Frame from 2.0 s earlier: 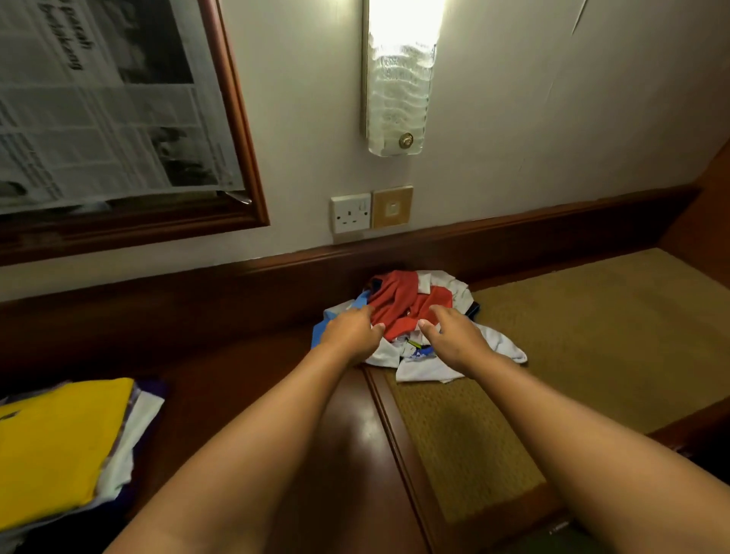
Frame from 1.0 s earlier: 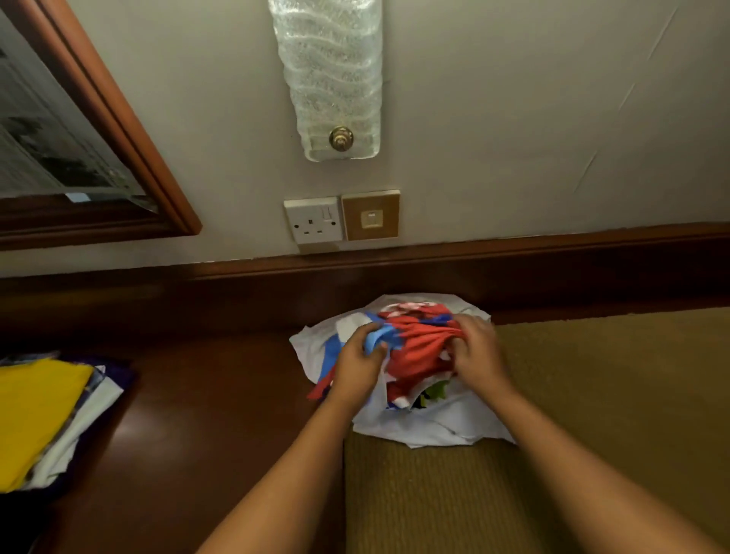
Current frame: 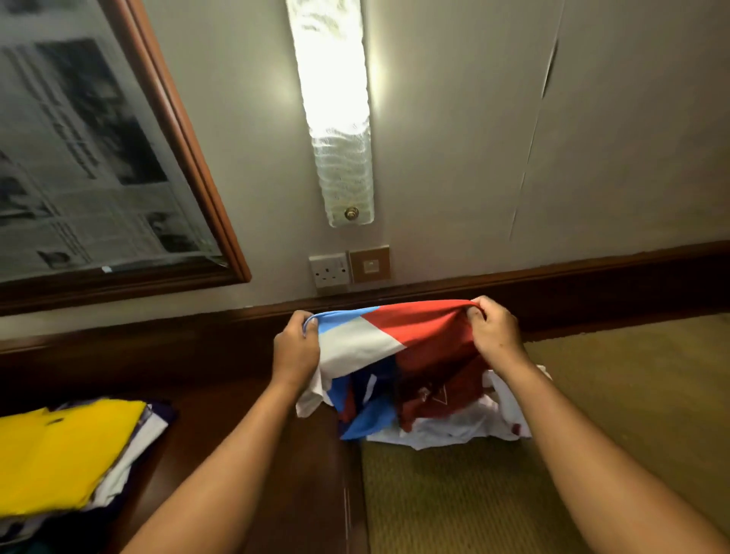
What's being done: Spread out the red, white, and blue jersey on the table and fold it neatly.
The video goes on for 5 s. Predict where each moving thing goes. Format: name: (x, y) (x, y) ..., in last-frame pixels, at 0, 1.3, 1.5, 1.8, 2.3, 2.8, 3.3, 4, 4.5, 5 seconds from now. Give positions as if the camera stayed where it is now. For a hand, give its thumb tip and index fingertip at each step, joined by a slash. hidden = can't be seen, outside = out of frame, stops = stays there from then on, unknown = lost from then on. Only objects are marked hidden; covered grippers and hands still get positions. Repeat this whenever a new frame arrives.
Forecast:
red, white and blue jersey: (397, 360) outside outside outside hidden hidden hidden hidden hidden hidden
left hand: (311, 321)/(316, 325) outside outside outside unknown
right hand: (472, 311)/(464, 317) outside outside outside outside unknown

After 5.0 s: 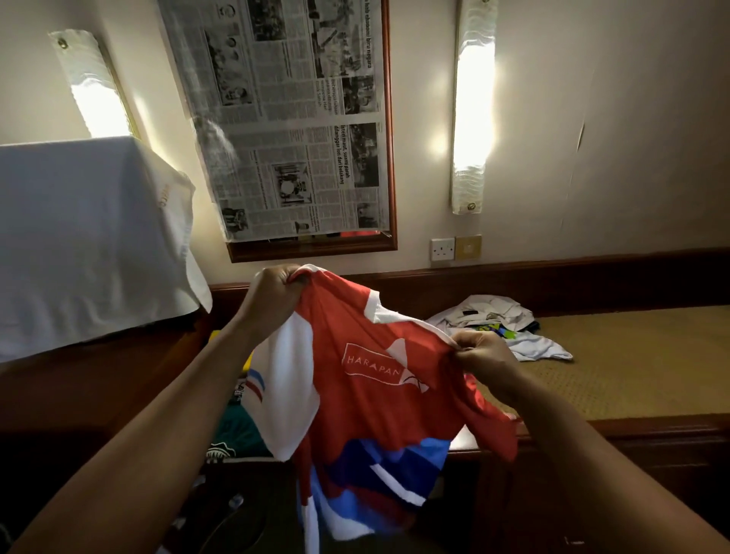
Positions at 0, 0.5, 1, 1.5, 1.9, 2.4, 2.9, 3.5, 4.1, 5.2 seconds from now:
red, white and blue jersey: (371, 400) (372, 387) (380, 400) (377, 408) (364, 420) (305, 403) (309, 393) (355, 394) (384, 374) (382, 384)
left hand: (307, 274)/(317, 272) (314, 247)/(321, 251) (284, 279)/(299, 275) (280, 298)/(281, 298) (277, 327)/(284, 330) (327, 347)/(327, 361) (293, 305)/(305, 306) (283, 316)/(291, 319) (318, 325)/(313, 333) (334, 399)/(329, 399)
right hand: (456, 364)/(444, 360) (462, 358)/(459, 352) (497, 347)/(478, 336) (488, 357)/(473, 370) (446, 346)/(441, 352) (368, 420)/(367, 411) (334, 461)/(346, 437) (454, 363)/(445, 358) (419, 316)/(422, 315) (434, 395)/(440, 393)

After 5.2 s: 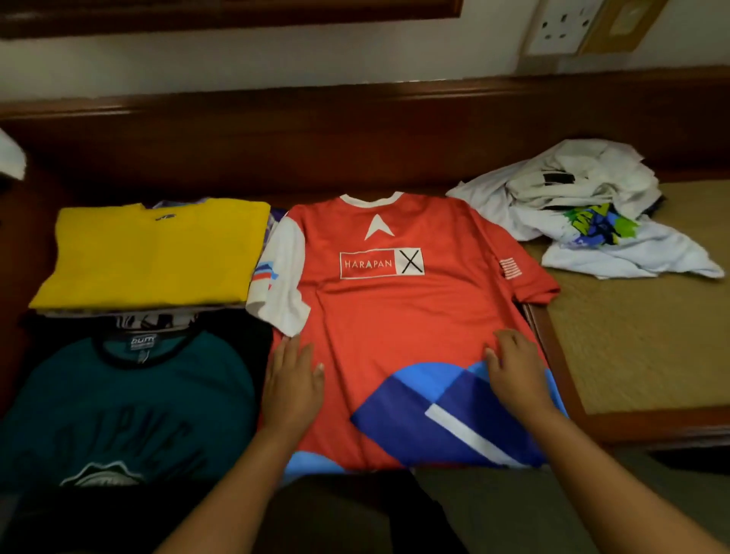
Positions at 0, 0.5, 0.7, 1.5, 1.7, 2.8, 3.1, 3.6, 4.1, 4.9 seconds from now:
red, white and blue jersey: (401, 331) (407, 351) (410, 355) (409, 361) (409, 359) (416, 318) (399, 331) (408, 336) (437, 316) (422, 316)
left hand: (317, 369)/(307, 355) (287, 448)/(266, 442) (285, 445)/(282, 450) (282, 447)/(275, 417) (312, 461)/(310, 419) (232, 244)/(231, 254) (192, 225)/(186, 217) (407, 267)/(402, 241) (417, 235)/(411, 211) (393, 263)/(382, 240)
right hand: (492, 354)/(499, 344) (551, 422)/(555, 428) (561, 420)/(562, 415) (558, 437)/(569, 408) (499, 439)/(501, 405) (537, 215)/(529, 205) (570, 192)/(559, 181) (558, 249)/(556, 247) (588, 221)/(582, 212) (446, 254)/(448, 236)

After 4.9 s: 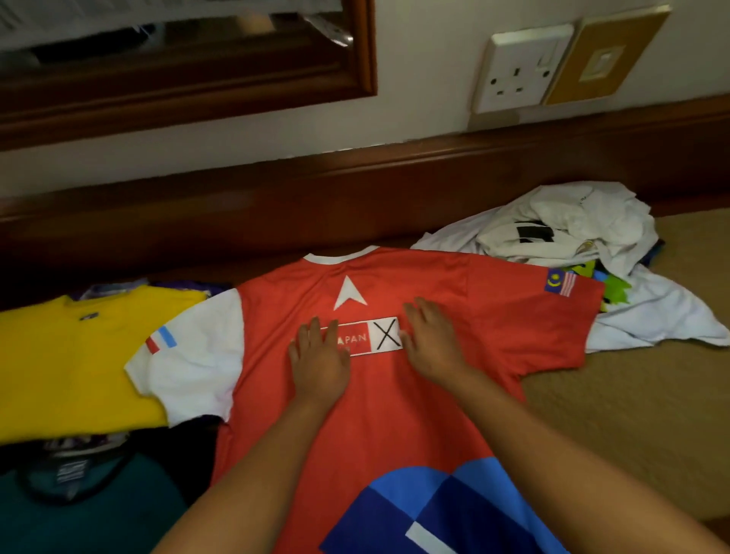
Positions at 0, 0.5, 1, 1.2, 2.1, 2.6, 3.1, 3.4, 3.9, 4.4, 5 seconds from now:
red, white and blue jersey: (379, 411) (357, 411) (334, 425) (322, 434) (371, 402) (377, 387) (380, 385) (384, 386) (385, 396) (415, 400) (447, 382)
left hand: (345, 347)/(332, 318) (192, 403)/(185, 384) (149, 410)/(147, 412) (135, 407)/(128, 416) (234, 316)/(245, 295) (242, 288)/(244, 291) (247, 284)/(253, 279) (244, 287)/(254, 270) (273, 345)/(272, 312) (404, 314)/(406, 287) (572, 287)/(572, 272)
right hand: (403, 334)/(407, 308) (312, 335)/(313, 308) (140, 359)/(139, 331) (156, 338)/(154, 334) (312, 334)/(323, 337) (312, 325)/(311, 326) (329, 321)/(337, 303) (337, 329)/(328, 320) (325, 358)/(347, 327) (514, 342)/(529, 331) (559, 344)/(571, 347)

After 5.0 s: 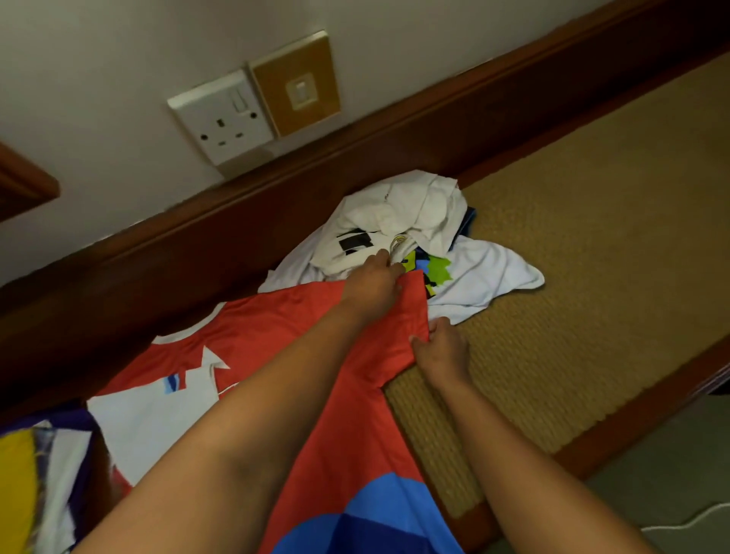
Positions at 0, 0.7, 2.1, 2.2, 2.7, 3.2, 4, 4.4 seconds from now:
red, white and blue jersey: (314, 417) (243, 476) (240, 465) (245, 468) (236, 506) (241, 521) outside outside
left hand: (398, 283)/(399, 267) (195, 354)/(201, 351) (195, 409)/(189, 393) (227, 429)/(222, 407) (288, 504)/(286, 465) (323, 514)/(332, 486) outside/(303, 527) outside
right hand: (411, 337)/(425, 334) (227, 432)/(229, 409) (264, 366)/(264, 351) (275, 406)/(284, 399) (368, 500)/(363, 490) outside outside outside

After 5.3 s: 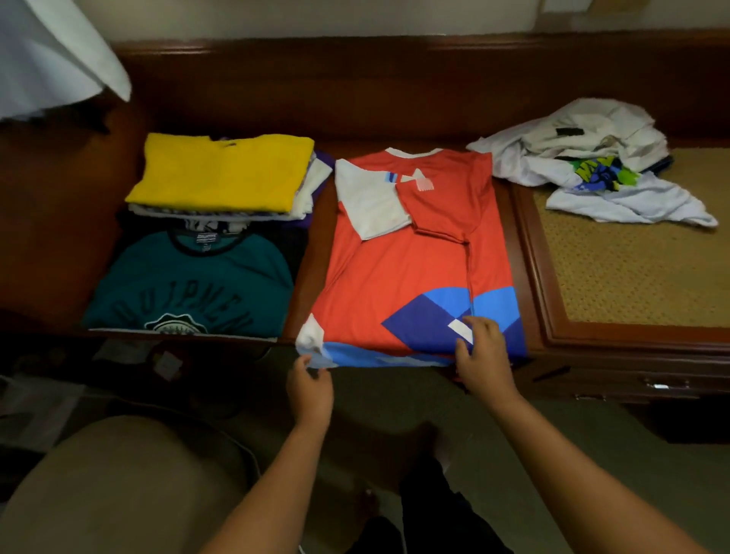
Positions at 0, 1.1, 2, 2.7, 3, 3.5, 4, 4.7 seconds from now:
left hand: (322, 371)/(311, 355) (341, 387)/(342, 354) (344, 365)/(343, 355) (328, 331)/(326, 336) (333, 254)/(336, 260) (374, 187)/(376, 176) (375, 190)/(369, 178) (366, 188)/(360, 167)
right hand: (461, 343)/(466, 324) (344, 277)/(344, 280) (489, 343)/(484, 331) (450, 311)/(444, 300) (420, 244)/(414, 238) (409, 177)/(410, 178) (416, 163)/(411, 155) (411, 176)/(416, 178)

